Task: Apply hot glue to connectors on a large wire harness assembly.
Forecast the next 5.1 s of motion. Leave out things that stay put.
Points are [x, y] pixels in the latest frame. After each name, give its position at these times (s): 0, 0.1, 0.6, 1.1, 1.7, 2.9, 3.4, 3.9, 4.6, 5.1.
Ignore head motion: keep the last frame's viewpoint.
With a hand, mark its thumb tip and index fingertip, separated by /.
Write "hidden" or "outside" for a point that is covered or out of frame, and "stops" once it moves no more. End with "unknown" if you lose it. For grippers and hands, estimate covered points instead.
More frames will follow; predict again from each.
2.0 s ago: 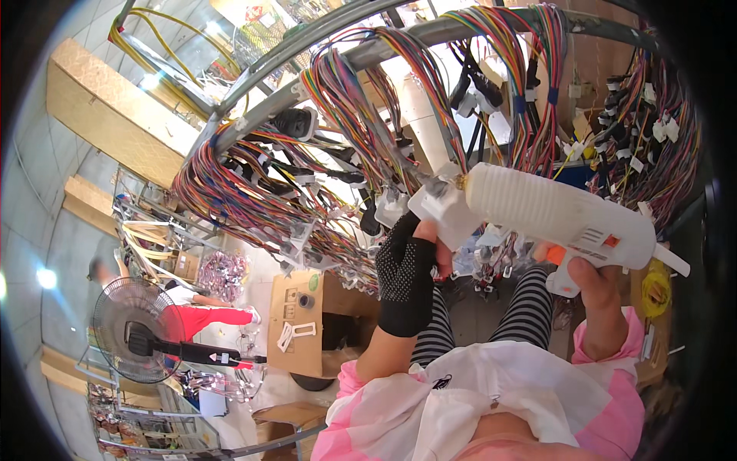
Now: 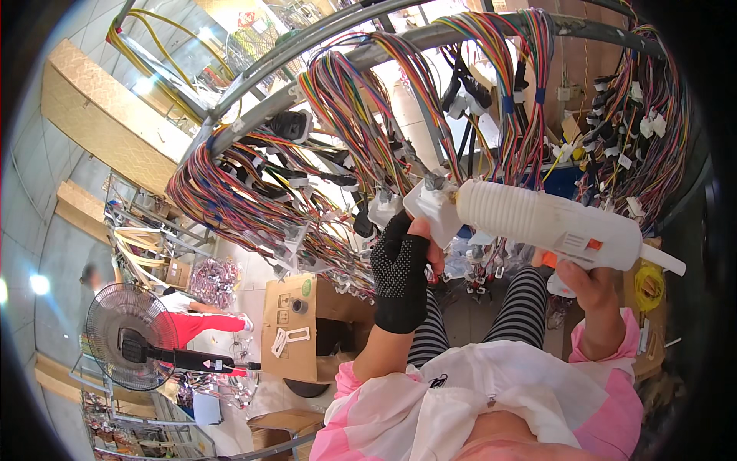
white hot glue gun: [555, 225] [556, 225] [559, 215] [563, 222] [543, 230] [537, 219] [538, 219] [571, 216] [592, 277] [589, 283]
wire harness with large cream-rimmed connector: [435, 207] [434, 207] [435, 204] [426, 201] [412, 203] [401, 203] [404, 201] [413, 209] [406, 201] [406, 201]
left hand: [421, 218]/[432, 210] [419, 218]/[431, 210] [416, 216]/[430, 210] [425, 220]/[428, 212] [442, 226]/[423, 219] [433, 218]/[415, 207] [431, 224]/[415, 214] [393, 221]/[409, 211] [482, 249]/[462, 236] [484, 254]/[489, 248]
right hand: [565, 266]/[564, 209] [565, 264]/[563, 209] [565, 252]/[563, 208] [569, 262]/[572, 208] [548, 272]/[550, 228] [537, 272]/[534, 247] [545, 261]/[546, 210] [577, 254]/[571, 216] [593, 305]/[580, 280] [588, 310]/[578, 285]

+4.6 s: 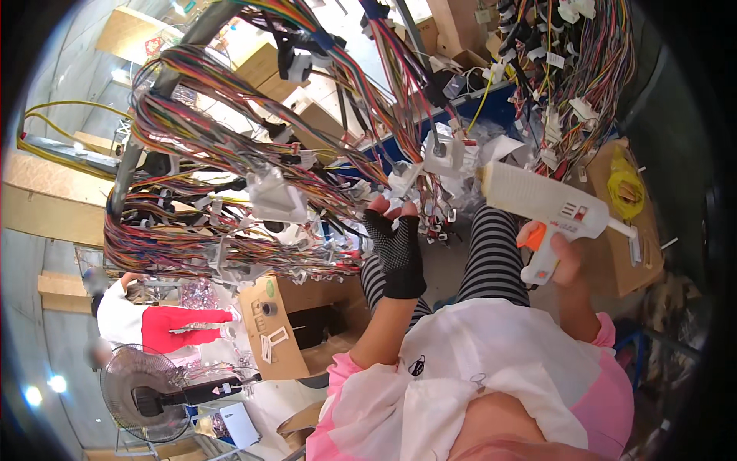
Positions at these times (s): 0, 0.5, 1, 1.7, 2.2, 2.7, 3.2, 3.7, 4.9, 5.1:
white hot glue gun: [548, 205] [548, 211] [564, 221] [556, 238] [556, 230] [553, 236] [557, 214] [529, 226] [517, 210] [510, 209]
wire harness with white square connector: [442, 152] [442, 152] [454, 176] [459, 186] [459, 185] [458, 185] [445, 157] stops
wire harness with white rectangular connector: [404, 180] [404, 180] [404, 180] [404, 180] [404, 180] [404, 180] [404, 180] [402, 188] [385, 195] [384, 193]
left hand: [408, 206]/[385, 198] [411, 211]/[419, 200] [460, 195]/[455, 189] [457, 204]/[461, 196] [457, 203]/[457, 188] [458, 204]/[458, 191] [449, 205]/[454, 196] [395, 207]/[416, 203] [391, 210]/[403, 192] [391, 213]/[402, 193]
right hand: [557, 239]/[535, 211] [554, 244]/[535, 216] [566, 253]/[546, 231] [558, 274]/[560, 240] [556, 261]/[550, 245] [561, 269]/[553, 235] [559, 247]/[550, 216] [532, 261]/[524, 225] [528, 245]/[517, 206] [522, 241]/[509, 207]

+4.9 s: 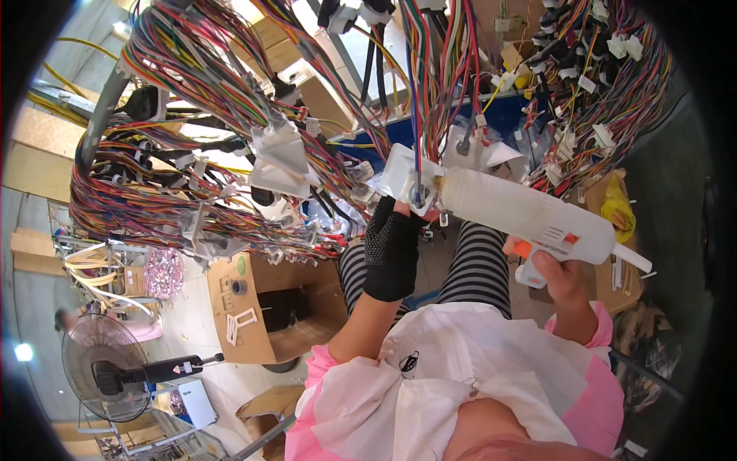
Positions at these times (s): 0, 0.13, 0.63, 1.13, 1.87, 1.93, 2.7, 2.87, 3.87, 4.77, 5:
white hot glue gun: [532, 219] [526, 216] [530, 218] [519, 238] [543, 236] [544, 234] [516, 227] [518, 228] [526, 245] [417, 220] [353, 211]
wire harness with white rectangular connector: [411, 179] [409, 176] [408, 174] [406, 180] [394, 198] [394, 198] [394, 198] [394, 198] [394, 198] hidden hidden
left hand: [399, 197]/[412, 180] [398, 200]/[410, 181] [395, 198]/[408, 181] [404, 201]/[416, 195] [439, 218]/[444, 215] [433, 223]/[436, 214] [251, 165]/[241, 156] [206, 85]/[196, 65] outside [211, 234]/[223, 215] [215, 251]/[217, 219]
right hand: [538, 255]/[533, 215] [533, 251]/[526, 215] [536, 254]/[529, 227] [526, 273]/[522, 240] [543, 269]/[535, 238] [544, 268]/[535, 238] [521, 266]/[511, 226] [523, 266]/[514, 225] [533, 284]/[519, 249] [435, 263]/[408, 214] [378, 249]/[348, 208]

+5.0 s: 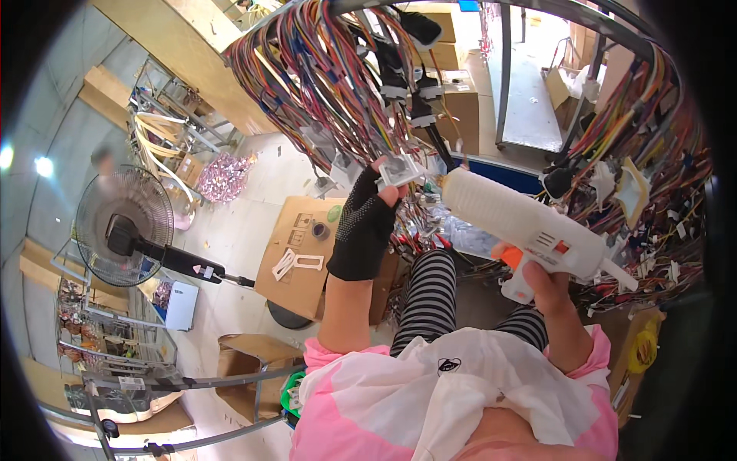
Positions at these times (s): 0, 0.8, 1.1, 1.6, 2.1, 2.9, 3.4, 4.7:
white hot glue gun: [527, 226] [509, 218] [517, 208] [510, 212] [510, 212] [509, 210] [521, 206] [527, 205]
wire harness with white box connector: [398, 171] [408, 173] [404, 174] [402, 173] [403, 174] [402, 175] [407, 181] [417, 179]
left hand: [386, 184]/[390, 159] [386, 180]/[387, 161] [387, 181]/[387, 162] [387, 183]/[381, 161] [388, 184]/[386, 162] [377, 182]/[385, 162] [389, 197]/[390, 169] [397, 200]/[400, 163]
right hand: [529, 265]/[525, 222] [517, 254]/[509, 215] [521, 242]/[516, 213] [516, 249]/[513, 222] [514, 249]/[512, 218] [514, 249]/[512, 219] [528, 244]/[523, 205] [532, 242]/[529, 213]

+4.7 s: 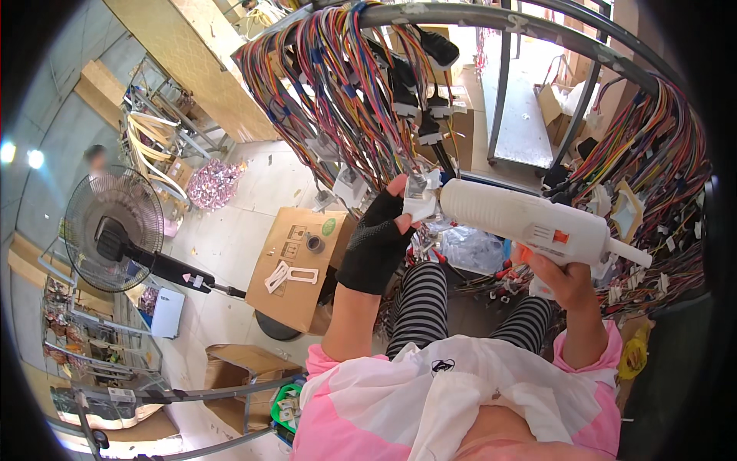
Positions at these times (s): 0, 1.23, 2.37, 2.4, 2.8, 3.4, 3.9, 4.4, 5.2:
left hand: [403, 217]/[404, 179] [426, 215]/[397, 179] [418, 214]/[403, 193] [421, 214]/[404, 194] [434, 220]/[403, 201] [430, 220]/[401, 202] [430, 218]/[400, 202] [428, 216]/[401, 204] [432, 218]/[418, 186]

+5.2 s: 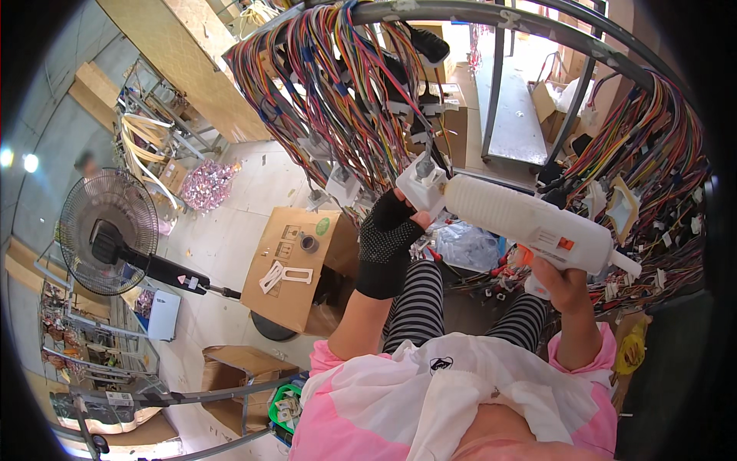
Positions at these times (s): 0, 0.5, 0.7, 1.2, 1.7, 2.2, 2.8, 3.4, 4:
wire harness with white box connector: [424, 184] [420, 183] [417, 182] [412, 183] [412, 184] [410, 185] [408, 185] [412, 186] [417, 191]
left hand: [427, 216]/[412, 184] [426, 215]/[409, 185] [427, 214]/[410, 186] [428, 214]/[413, 209] [429, 216]/[413, 215] [428, 218]/[411, 214] [421, 216]/[407, 195] [408, 212]/[401, 186] [396, 203]/[401, 182]
right hand: [541, 259]/[538, 231] [537, 253]/[533, 228] [537, 255]/[533, 227] [526, 265]/[527, 227] [522, 268]/[524, 235] [519, 266]/[522, 230] [523, 266]/[525, 229] stops

